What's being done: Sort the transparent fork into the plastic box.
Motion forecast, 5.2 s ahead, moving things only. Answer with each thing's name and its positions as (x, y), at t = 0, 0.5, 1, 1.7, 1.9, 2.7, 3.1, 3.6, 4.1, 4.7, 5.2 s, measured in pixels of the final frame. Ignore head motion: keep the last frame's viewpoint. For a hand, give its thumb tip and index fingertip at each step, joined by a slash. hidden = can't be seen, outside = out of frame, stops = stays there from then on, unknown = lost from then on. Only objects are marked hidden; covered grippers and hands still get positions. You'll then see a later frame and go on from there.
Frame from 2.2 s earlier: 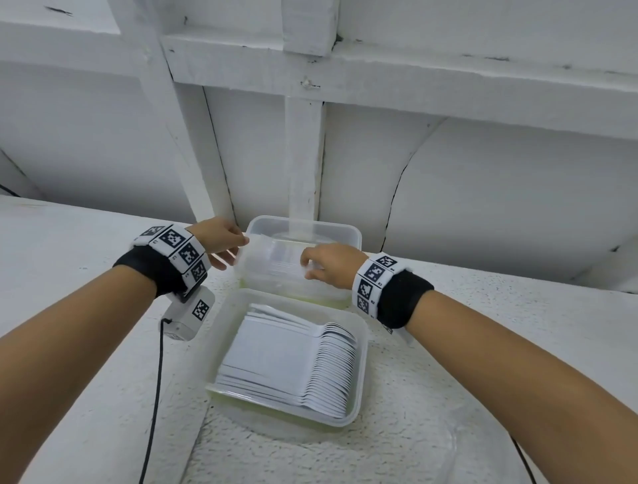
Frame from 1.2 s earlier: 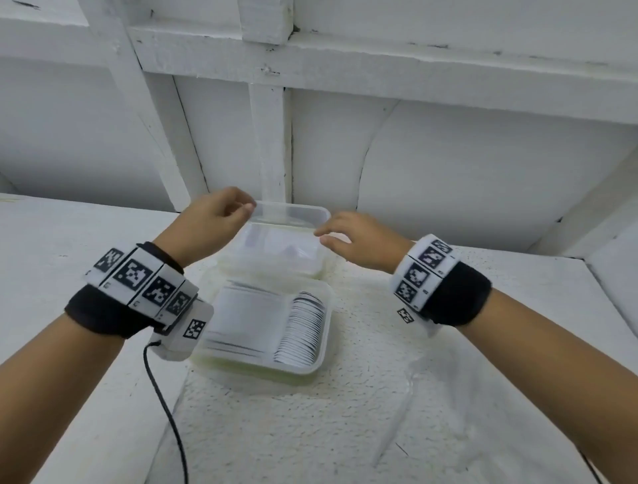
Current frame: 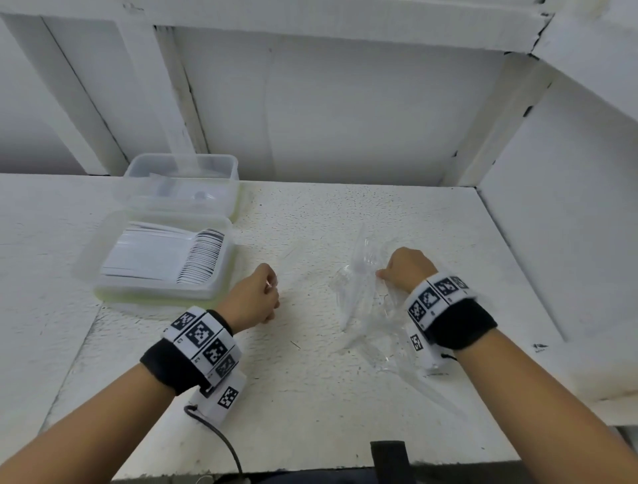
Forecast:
stack of clear plastic forks: hidden hidden hidden (298, 283) (278, 275) (266, 322) (273, 296) (313, 276) (279, 283) (257, 272) (281, 259)
few clear plastic forks: hidden hidden hidden (369, 243) (361, 237) (314, 242) (293, 244) (374, 247) (330, 251) (311, 231) (317, 226)
left hand: (274, 286)/(277, 285) (348, 270)/(337, 282) (354, 286)/(339, 296) (273, 292)/(286, 298) (260, 290)/(260, 300) (252, 327)/(247, 339) (263, 303)/(260, 311) (295, 278)/(298, 278) (279, 294)/(270, 303) (260, 275)/(263, 289) (288, 258)/(290, 273)
right hand: (378, 269)/(394, 274) (433, 221)/(436, 229) (449, 248)/(421, 260) (373, 257)/(365, 256) (365, 249)/(359, 258) (255, 277)/(277, 266) (300, 255)/(302, 261) (375, 260)/(378, 266) (333, 262)/(337, 271) (312, 242)/(316, 249) (297, 241)/(304, 254)

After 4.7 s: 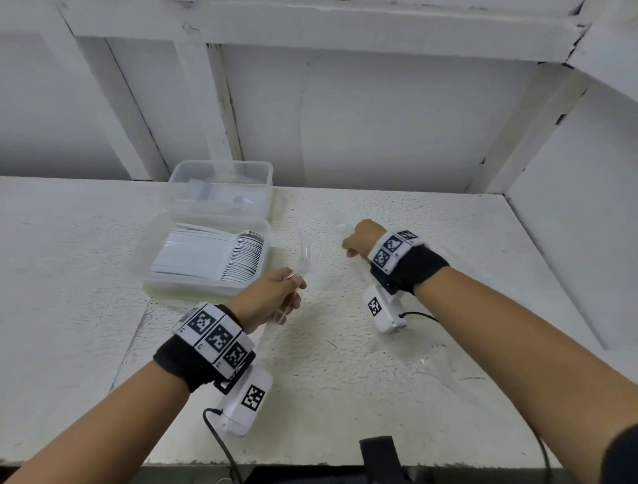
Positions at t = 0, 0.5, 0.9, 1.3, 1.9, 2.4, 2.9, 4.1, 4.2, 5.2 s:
stack of clear plastic forks: (298, 271) (322, 260) (328, 254) (333, 262) (319, 260) (327, 269) (324, 270) (326, 269) (326, 269) (277, 226)
few clear plastic forks: (346, 234) (357, 228) (356, 234) (358, 232) (364, 231) (358, 235) (364, 236) hidden hidden hidden
left hand: (300, 275)/(304, 288) (329, 259)/(330, 273) (331, 247)/(332, 277) (336, 247)/(338, 278) (329, 259)/(343, 261) (337, 261)/(353, 263) (334, 263)/(341, 270) (337, 266)/(350, 269) (335, 266)/(349, 269) (285, 219)/(292, 227)
right hand: (347, 245)/(351, 252) (337, 243)/(344, 255) (339, 242)/(343, 250) (337, 236)/(341, 248) (352, 237)/(353, 240) (338, 247)/(336, 249) (354, 246)/(355, 240) (339, 257)/(330, 256) (341, 261)/(324, 259) (282, 246)/(289, 226)

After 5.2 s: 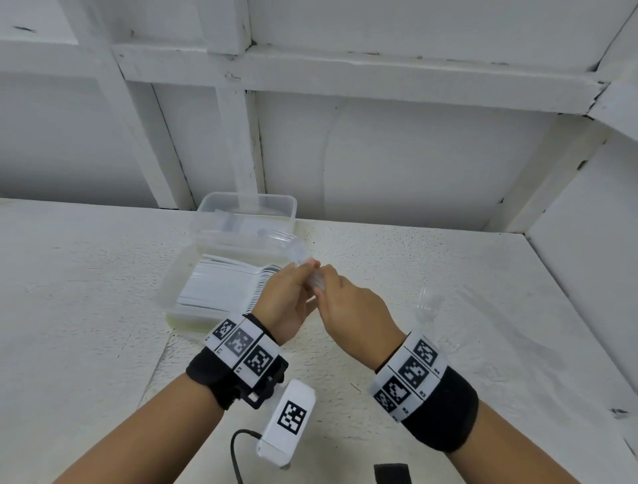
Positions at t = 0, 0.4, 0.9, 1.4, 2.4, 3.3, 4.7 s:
stack of clear plastic forks: (307, 264) (305, 262) (325, 262) (294, 238) (229, 217) (228, 222) hidden
left hand: (315, 258)/(322, 267) (316, 261)/(335, 268) (308, 266)/(307, 269) (255, 242)/(264, 240) (203, 212)/(198, 212) (204, 214)/(202, 217) (428, 344)/(406, 333)
right hand: (312, 286)/(318, 265) (308, 281)/(311, 261) (362, 195)/(361, 188) (300, 241)/(292, 233) (263, 221)/(256, 220) (250, 230)/(250, 227) (475, 371)/(466, 363)

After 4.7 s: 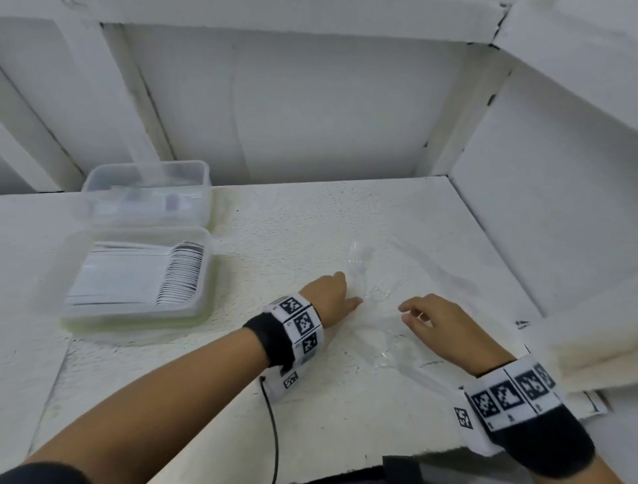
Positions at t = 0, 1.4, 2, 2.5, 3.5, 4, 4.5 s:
stack of clear plastic forks: hidden (376, 286) (326, 259) (358, 283) (339, 297) (291, 272) (280, 263)
few clear plastic forks: hidden hidden hidden hidden (445, 271) (388, 272) (370, 243)
left hand: (359, 296)/(339, 289) (367, 301)/(357, 302) (330, 264)/(330, 271) (365, 289)/(355, 292) (329, 297)/(321, 305) (286, 287)/(302, 283) (286, 261)/(287, 277)
right hand: (401, 314)/(395, 308) (443, 260)/(430, 263) (387, 284)/(408, 305) (403, 287)/(403, 300) (436, 260)/(433, 266) (391, 282)/(391, 280) (359, 259)/(353, 257)

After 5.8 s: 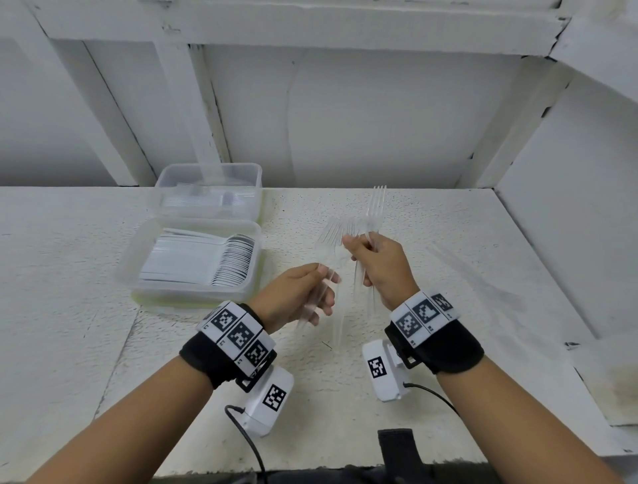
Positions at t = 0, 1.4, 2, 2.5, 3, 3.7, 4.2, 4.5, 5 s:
few clear plastic forks: (367, 239) (364, 236) (355, 239) (341, 249) (341, 254) (333, 253) (342, 241) (330, 254) hidden
left hand: (327, 267)/(340, 282) (329, 262)/(351, 277) (323, 263)/(332, 275) (323, 259)/(331, 266) (322, 272)/(326, 276) (326, 272)/(332, 277) (318, 265)/(325, 266) (321, 264)/(328, 265) (317, 263)/(323, 271)
right hand: (345, 234)/(354, 251) (340, 232)/(345, 245) (351, 243)/(333, 230) (326, 250)/(328, 252) (335, 254)/(335, 249) (328, 251)/(312, 252) (345, 246)/(335, 237) (333, 254)/(327, 250) (320, 259)/(305, 246)

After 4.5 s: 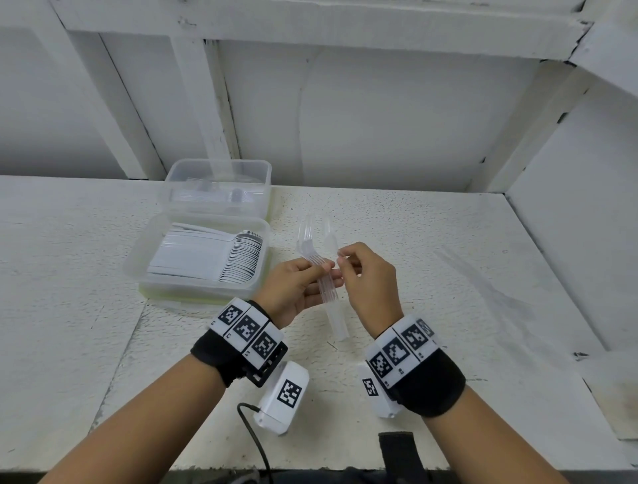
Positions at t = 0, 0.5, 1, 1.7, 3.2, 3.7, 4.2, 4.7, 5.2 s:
stack of clear plastic forks: (325, 284) (322, 284) (305, 278) (284, 264) (194, 155) (196, 177) (200, 186) (206, 192) (206, 192)
left hand: (329, 264)/(337, 265) (326, 263)/(331, 272) (320, 275)/(326, 283) (291, 276)/(283, 286) (169, 137)/(169, 137) (163, 183)/(166, 189) (164, 183)/(168, 185) (164, 183)/(168, 184) (164, 147)/(169, 149)
right hand: (342, 255)/(336, 250) (328, 259)/(314, 246) (336, 249)/(333, 230) (302, 251)/(289, 234) (229, 155)/(227, 144) (229, 176)/(232, 177) (231, 187)/(233, 186) (229, 184)/(225, 186) (230, 160)/(227, 163)

